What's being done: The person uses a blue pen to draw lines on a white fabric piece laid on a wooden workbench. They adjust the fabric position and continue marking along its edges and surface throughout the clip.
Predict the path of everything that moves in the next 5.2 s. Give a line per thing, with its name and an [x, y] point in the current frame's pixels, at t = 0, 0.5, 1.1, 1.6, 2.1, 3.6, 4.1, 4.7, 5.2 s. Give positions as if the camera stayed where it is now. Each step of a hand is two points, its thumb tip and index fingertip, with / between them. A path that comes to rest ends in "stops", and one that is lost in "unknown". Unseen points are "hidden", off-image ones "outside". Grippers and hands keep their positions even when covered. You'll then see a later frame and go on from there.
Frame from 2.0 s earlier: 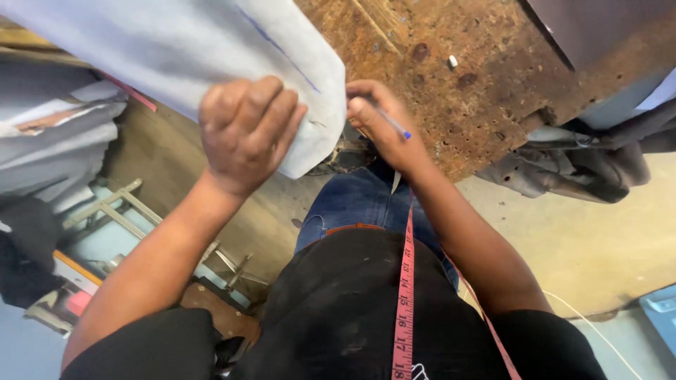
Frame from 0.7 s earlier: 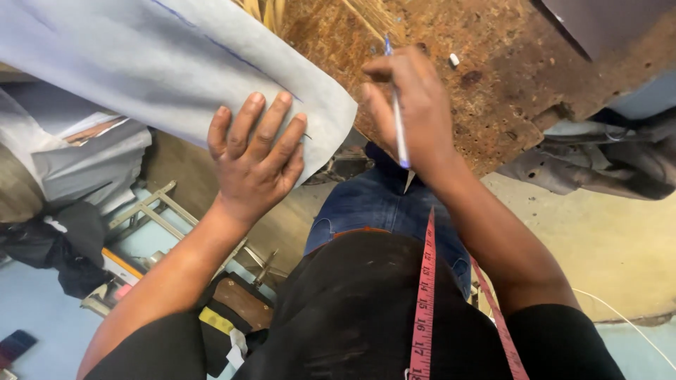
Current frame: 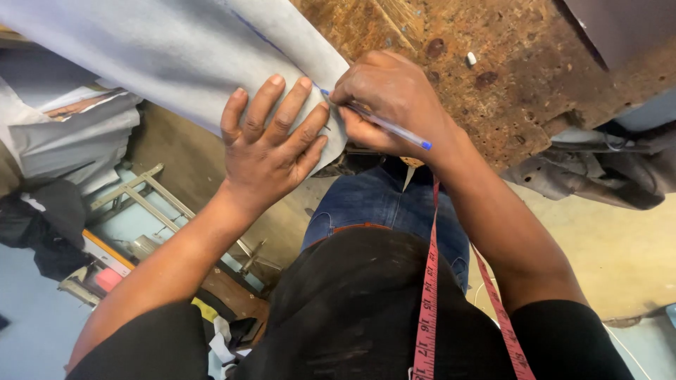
blue ballpoint pen: [378, 120] [385, 125] [385, 126] [390, 130] [392, 133] [309, 226] [390, 150] [312, 232] [395, 207]
white fabric piece: [174, 47] [175, 49] [180, 51] [184, 54] [188, 60] [205, 55] [165, 14] [179, 32] [185, 36]
left hand: [325, 134]/[324, 105] [323, 136]/[323, 108] [324, 136]/[322, 108] [323, 136]/[324, 108] [324, 136]/[323, 108] [321, 134]/[322, 104] [329, 134]/[324, 106] [310, 143]/[313, 99] [336, 131]/[325, 103]
right hand: [340, 105]/[335, 103] [349, 111]/[352, 114] [350, 112]/[344, 112] [356, 118]/[348, 116] [358, 120]/[350, 120] [289, 213]/[276, 202] [377, 132]/[371, 115] [290, 195]/[284, 190] [391, 208]/[377, 154]

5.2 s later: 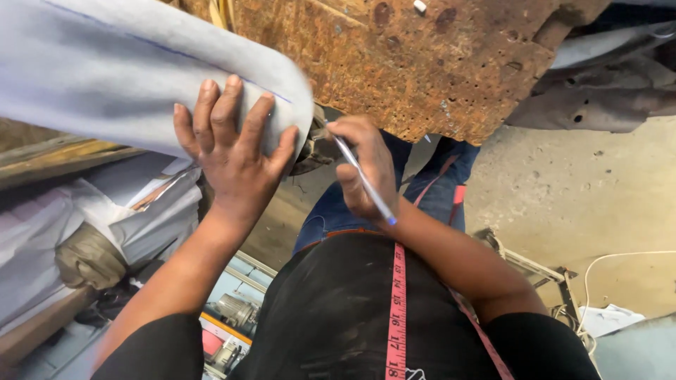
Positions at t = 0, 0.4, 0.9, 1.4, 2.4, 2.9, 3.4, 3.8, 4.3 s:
blue ballpoint pen: [361, 175] [347, 140] [337, 125] [341, 130] [345, 130] [351, 140] [349, 146] stops
right hand: [348, 174]/[331, 130] [318, 130]/[319, 115] [306, 119]/[304, 107] [309, 122]/[307, 114] [315, 124]/[312, 119] [321, 130]/[318, 126] [319, 139]/[317, 131] stops

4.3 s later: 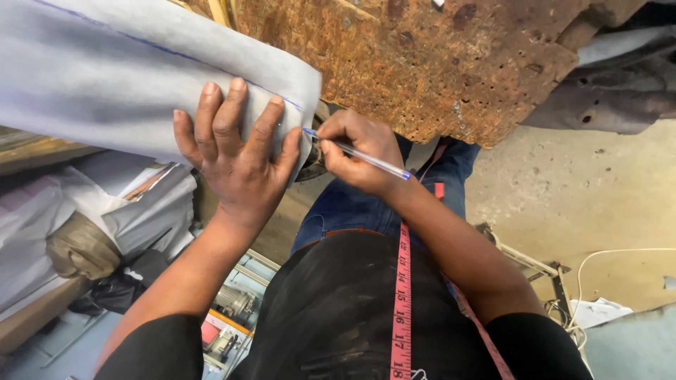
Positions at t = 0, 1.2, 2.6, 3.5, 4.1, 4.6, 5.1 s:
blue ballpoint pen: [357, 154] [356, 149] [376, 152] [399, 223] [306, 205] [234, 224] [263, 227]
white fabric piece: [114, 82] [112, 83] [109, 87] [131, 88] outside outside outside
left hand: [296, 123]/[280, 103] [298, 126]/[280, 104] [295, 129]/[279, 107] [270, 140]/[274, 135] [270, 155]/[284, 147] [268, 148]/[281, 134] [286, 158]/[291, 143]
right hand: [326, 145]/[324, 138] [323, 141]/[322, 132] [345, 139]/[347, 127] [364, 209]/[362, 194] [273, 196]/[288, 180] [217, 210]/[228, 194] [248, 210]/[257, 196]

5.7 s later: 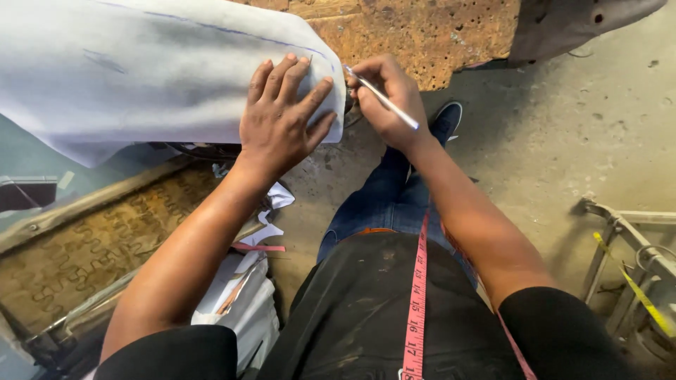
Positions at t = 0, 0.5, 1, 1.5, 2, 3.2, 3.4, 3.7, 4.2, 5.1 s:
blue ballpoint pen: [382, 98] [380, 84] [380, 83] [379, 86] [380, 88] [423, 131] [368, 172] [349, 172] [331, 196] [308, 230]
white fabric piece: [132, 74] [141, 71] [144, 69] [143, 72] [144, 72] [148, 108] [151, 96] [134, 86] [122, 88] [130, 118]
left hand: [336, 112]/[330, 82] [323, 102]/[330, 80] [324, 102]/[331, 80] [322, 101]/[329, 81] [323, 100]/[329, 80] [326, 106]/[318, 85] [309, 106]/[309, 98] [308, 113]/[310, 96] [309, 105]/[310, 88] [316, 115]/[306, 91]
right hand: [362, 91]/[355, 77] [353, 81]/[349, 79] [356, 79]/[350, 77] [352, 88]/[350, 88] [353, 89]/[349, 88] [406, 107]/[397, 107] [341, 162]/[340, 147] [320, 156]/[316, 148] [306, 175]/[306, 154] [292, 212]/[297, 206]

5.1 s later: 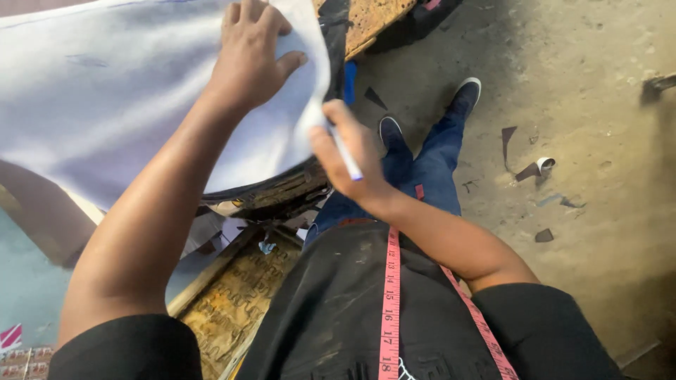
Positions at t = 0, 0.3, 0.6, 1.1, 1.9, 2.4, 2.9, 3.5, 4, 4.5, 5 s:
blue ballpoint pen: [343, 150] [365, 142] [380, 118] [355, 16] [351, 10] [351, 9] [352, 9] [346, 30] [340, 28] [364, 4] [353, 14]
left hand: [303, 58]/[282, 33] [308, 65]/[286, 31] [310, 66]/[283, 34] [307, 67]/[284, 33] [308, 68]/[284, 33] [308, 69]/[285, 35] [309, 68]/[286, 34] [307, 61]/[284, 33] [306, 73]/[284, 39] [310, 69]/[284, 34] [312, 70]/[292, 38]
right hand: [314, 127]/[320, 130] [337, 132]/[340, 138] [362, 91]/[356, 86] [326, 23]/[323, 25] [322, 22]/[316, 25] [323, 27]/[318, 30] [329, 31]/[321, 35] [316, 44]/[310, 45] [312, 51]/[310, 51] [329, 17]/[324, 22] [323, 22]/[319, 28]

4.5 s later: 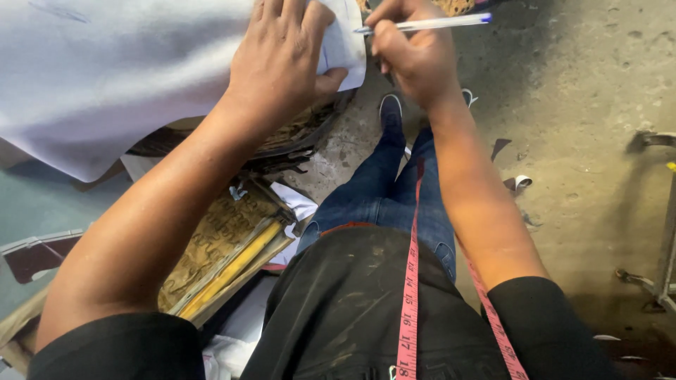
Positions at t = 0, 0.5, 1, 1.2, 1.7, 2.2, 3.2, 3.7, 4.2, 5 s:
blue ballpoint pen: [423, 24] [405, 28] [411, 23] [413, 27] [411, 29] [412, 39] [437, 114] [355, 111] [351, 179] [358, 144]
white fabric piece: [106, 55] [112, 57] [112, 54] [112, 56] [114, 57] [114, 57] [121, 55] [148, 83] [176, 117] [155, 80]
right hand: [379, 25]/[370, 29] [369, 26]/[361, 29] [369, 32]/[361, 35] [370, 41]/[362, 43] [371, 44]/[362, 46] [370, 48]/[362, 48] [417, 82]/[406, 76] [335, 103]/[330, 77] [326, 153]/[328, 142] [346, 129]/[343, 125]

